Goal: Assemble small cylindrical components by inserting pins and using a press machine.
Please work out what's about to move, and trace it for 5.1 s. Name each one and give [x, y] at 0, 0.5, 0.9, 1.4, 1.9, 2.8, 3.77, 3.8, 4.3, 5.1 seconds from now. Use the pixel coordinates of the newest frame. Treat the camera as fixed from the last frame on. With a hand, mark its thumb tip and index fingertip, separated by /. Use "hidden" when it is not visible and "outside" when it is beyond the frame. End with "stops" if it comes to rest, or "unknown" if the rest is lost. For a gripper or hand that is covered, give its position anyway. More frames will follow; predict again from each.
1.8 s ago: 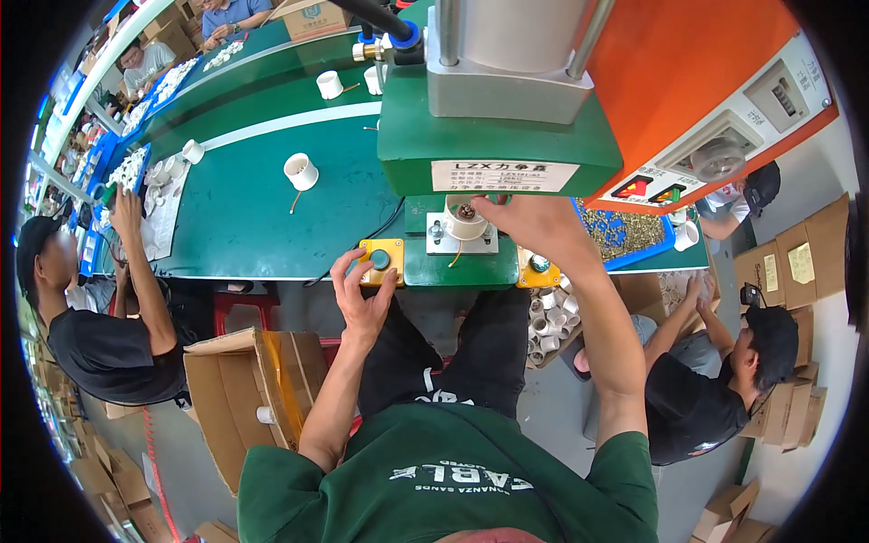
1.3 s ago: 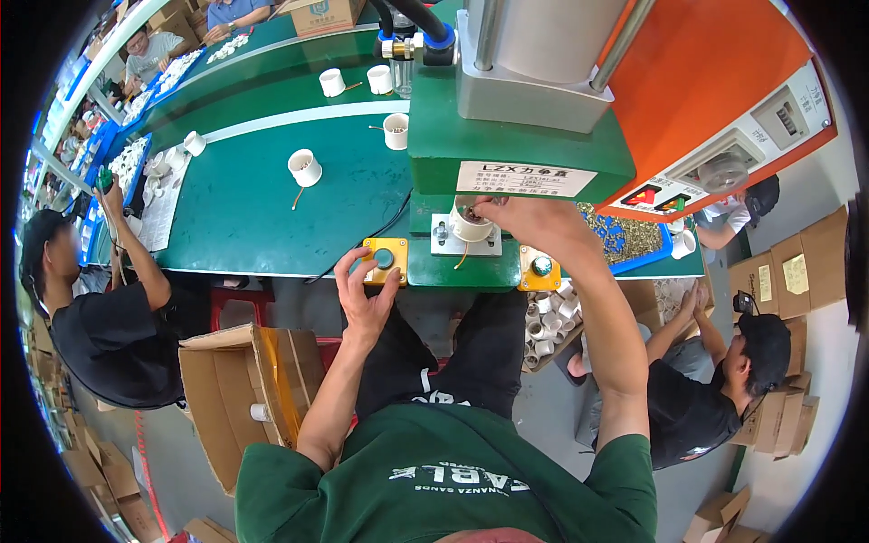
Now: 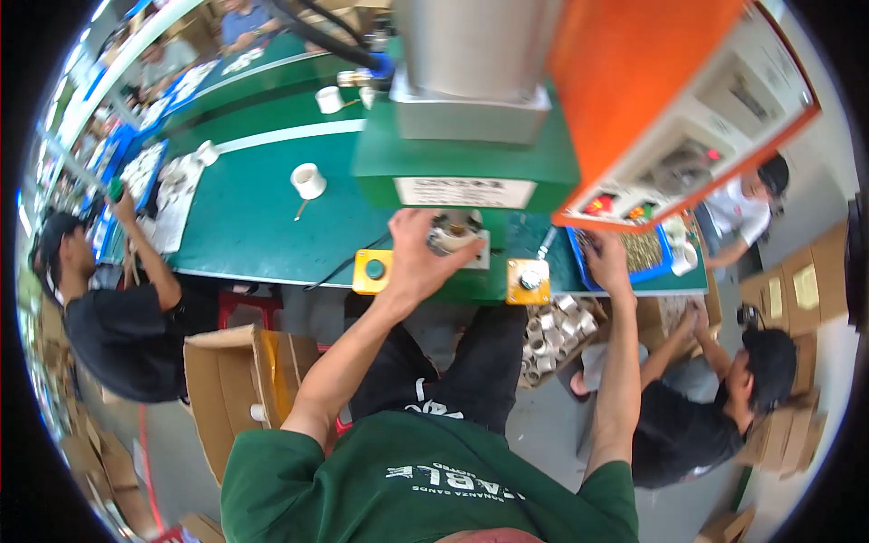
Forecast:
white cylindrical socket with wire: [454, 236] [377, 216] [258, 223] stops
white cylindrical socket with wire: [329, 99] [329, 99] [329, 99] [329, 99] [328, 109] [438, 218] [455, 232] stops
left hand: [472, 246]/[446, 209] [407, 231]/[381, 205] [276, 221]/[239, 214] [326, 121]/[314, 99] [330, 110]/[320, 111] [407, 196]/[418, 191] [431, 253]/[427, 213] [422, 257]/[416, 222] [390, 285]/[379, 275] [382, 280]/[369, 270]
right hand: [586, 248]/[584, 229] [588, 244]/[587, 237] [592, 247]/[594, 239] [616, 270]/[614, 259] [615, 279]/[615, 266] [585, 257]/[589, 255] [554, 268]/[559, 264] [550, 272]/[554, 266] [538, 299]/[537, 287] [528, 240]/[529, 229]

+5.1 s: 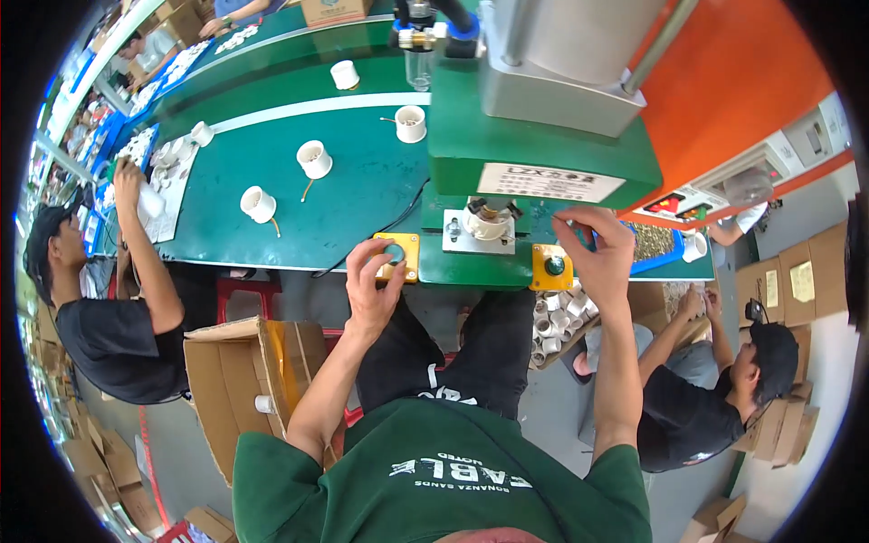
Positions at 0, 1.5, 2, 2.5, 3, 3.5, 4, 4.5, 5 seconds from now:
white cylindrical socket with wire: [486, 220] [486, 220] [486, 220] [493, 211] [330, 198] [299, 190] stops
white cylindrical socket with wire: [344, 75] [344, 75] [344, 75] [344, 75] [344, 75] [344, 75] [319, 76] [375, 114] [474, 218]
left hand: [400, 263]/[388, 254] [400, 260]/[393, 259] [459, 251]/[434, 204] [502, 227]/[482, 185] [347, 212]/[320, 181] [322, 98]/[299, 72] [330, 91]/[318, 82] [355, 122]/[356, 133] [397, 202]/[415, 191]
right hand: [559, 228]/[561, 216] [553, 266]/[568, 251] [568, 254]/[578, 247] [608, 245]/[610, 230] [609, 239]/[610, 238] [624, 263]/[623, 257] [633, 284]/[638, 275] [547, 269]/[554, 239] [424, 276]/[421, 259]

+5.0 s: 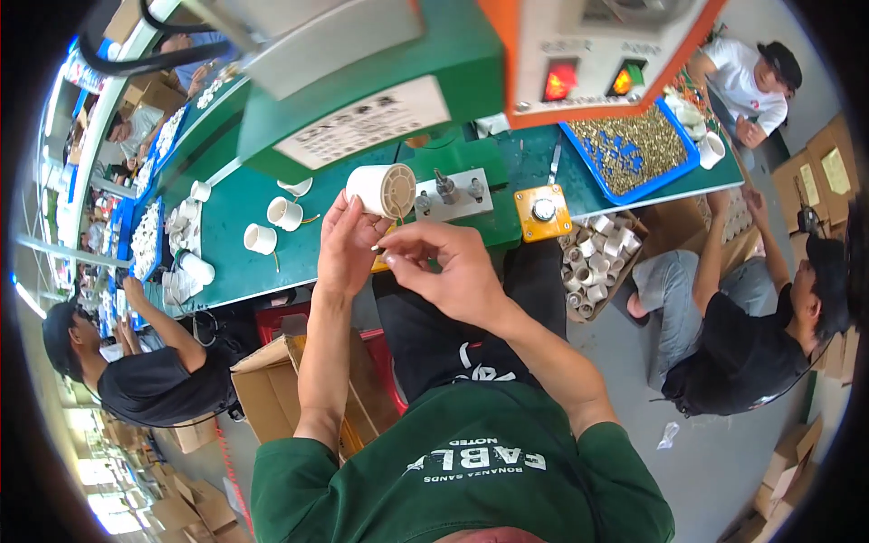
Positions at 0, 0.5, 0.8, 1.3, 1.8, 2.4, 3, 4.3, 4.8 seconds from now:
white cylindrical socket with wire: [380, 190] [389, 167] [395, 160] [412, 160] [429, 175] [438, 174] stops
left hand: [353, 196]/[372, 179] [350, 168]/[378, 144] [352, 158]/[376, 134] [389, 170]/[367, 130] [434, 204]/[409, 156] [389, 256]/[382, 248] [391, 253]/[367, 241] [400, 247]/[376, 239] [398, 245]/[383, 243]
right hand: [393, 259]/[385, 243] [418, 272]/[410, 224] [436, 279]/[430, 232] [468, 274]/[461, 229] [552, 240]/[535, 202] [570, 236]/[551, 211] [582, 196]/[582, 190] [453, 159]/[462, 131] [538, 165]/[540, 146]

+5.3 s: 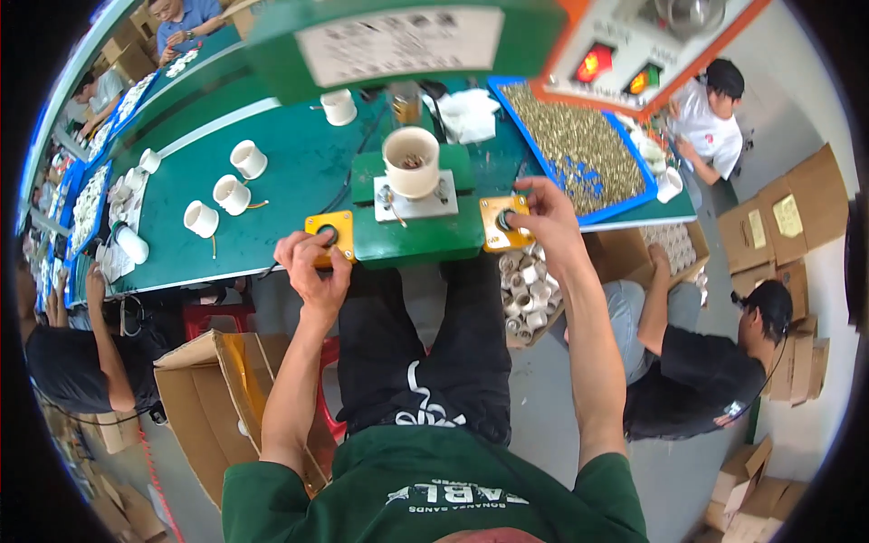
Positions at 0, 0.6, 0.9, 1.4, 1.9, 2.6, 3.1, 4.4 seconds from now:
white cylindrical socket with wire: [411, 162] [411, 162] [402, 153] [366, 151] [289, 185] [233, 201] stops
left hand: [331, 246]/[323, 246] [407, 214]/[358, 154] [413, 171]/[379, 134] [391, 172]/[348, 128] [308, 199]/[277, 173] [140, 321]/[129, 317] [280, 410]/[272, 396] [190, 396]/[187, 392]
right hand: [506, 222]/[515, 189] [559, 185]/[567, 183] [550, 184]/[556, 182] [553, 185]/[558, 180] [562, 184]/[566, 180] [584, 166]/[591, 156] [585, 174]/[590, 163] [588, 171]/[592, 169]

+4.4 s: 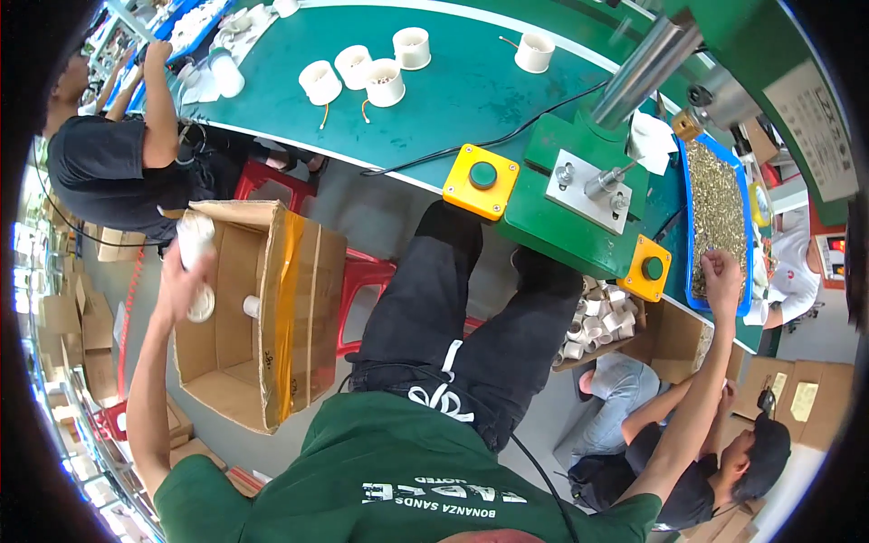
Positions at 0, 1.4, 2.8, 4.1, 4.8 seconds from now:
white cylindrical socket with wire: [196, 238] [487, 34] [605, 131] [646, 144] [639, 146]
white cylindrical socket with wire: [200, 301] [441, 126] stops
left hand: [212, 255]/[211, 248] [459, 48]/[481, 12] [584, 77]/[587, 74] [626, 122]/[620, 112] [617, 135]/[615, 111]
right hand: [705, 258]/[708, 258] [698, 248]/[700, 250] [708, 249]/[710, 247] [698, 249]/[700, 242] [680, 259]/[683, 253]

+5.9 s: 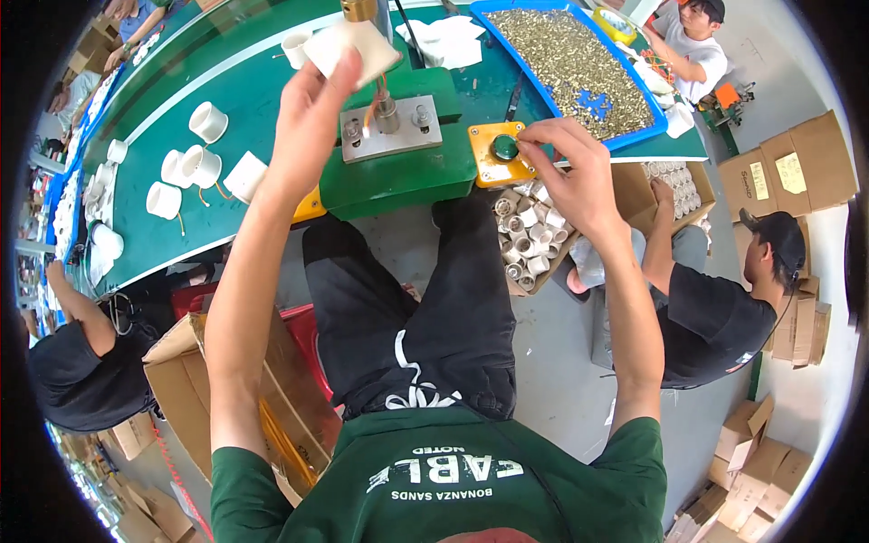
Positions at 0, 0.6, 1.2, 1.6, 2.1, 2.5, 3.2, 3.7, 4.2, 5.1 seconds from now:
white cylindrical socket with wire: [352, 52] [375, 51] [372, 60] [372, 83] stops
left hand: [353, 59]/[367, 46] [348, 34]/[388, 34] [376, 76]/[375, 50] [330, 183]/[309, 155] [352, 207]/[312, 210] [360, 201]/[309, 184] [345, 210]/[297, 194] [347, 207]/[301, 191] [346, 210]/[308, 205] [343, 212]/[299, 200]
right hand: [527, 148]/[530, 138] [529, 145]/[530, 136] [526, 149]/[528, 140] [526, 159]/[526, 144] [541, 162]/[533, 151] [555, 126]/[550, 119] [426, 68]/[431, 52] [423, 75]/[431, 63] [522, 150]/[524, 138] [458, 121]/[464, 109]

